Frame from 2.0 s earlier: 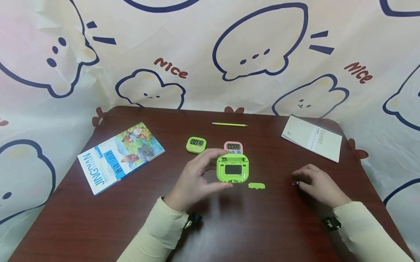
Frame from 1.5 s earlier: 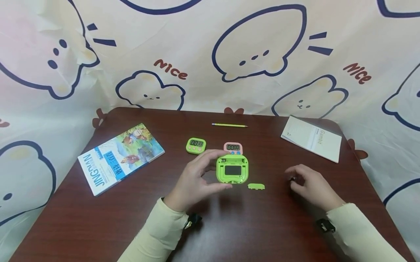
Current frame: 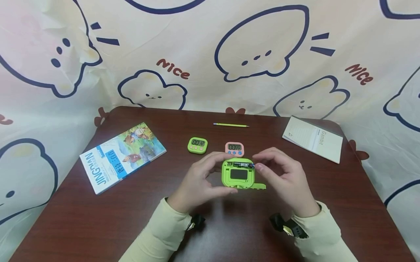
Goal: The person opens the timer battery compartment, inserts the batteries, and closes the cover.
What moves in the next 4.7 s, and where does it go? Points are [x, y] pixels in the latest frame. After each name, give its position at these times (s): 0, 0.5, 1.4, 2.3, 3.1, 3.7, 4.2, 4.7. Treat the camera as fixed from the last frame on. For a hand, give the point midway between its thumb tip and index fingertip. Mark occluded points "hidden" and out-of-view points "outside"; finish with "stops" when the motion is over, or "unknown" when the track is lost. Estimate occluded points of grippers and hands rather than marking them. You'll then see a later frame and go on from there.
green digital timer: [238, 173] [239, 177] [245, 174] [240, 172] [243, 177] [245, 181] [244, 180] [237, 172]
green battery cover: [259, 186] [259, 186] [259, 186] [257, 185] [257, 156] [246, 165] [245, 168] [238, 162]
left hand: [232, 174] [233, 178] [239, 174] [236, 173] [239, 178] [240, 181] [239, 180] [233, 174]
right hand: [250, 163] [246, 168] [248, 164] [254, 186] [260, 156] [251, 164] [245, 169] [235, 175]

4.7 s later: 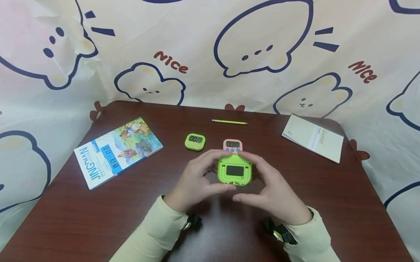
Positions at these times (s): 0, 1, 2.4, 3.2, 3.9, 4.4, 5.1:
green digital timer: [234, 170] [237, 169] [234, 169] [237, 166] [235, 162] [234, 160] [263, 167]
left hand: [230, 172] [230, 170] [226, 163] [227, 167] [225, 163] [225, 162] [253, 168]
right hand: [232, 173] [234, 171] [238, 164] [241, 159] [235, 163] [236, 162] [263, 169]

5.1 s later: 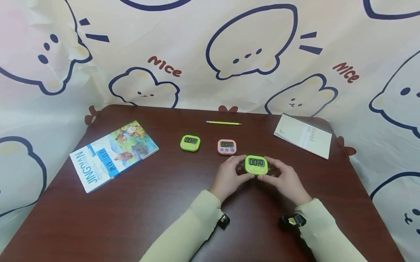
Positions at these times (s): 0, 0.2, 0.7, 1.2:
green digital timer: [256, 165] [260, 165] [264, 154] [264, 149]
left hand: [246, 166] [251, 165] [254, 156] [255, 150]
right hand: [256, 167] [261, 166] [264, 156] [264, 151]

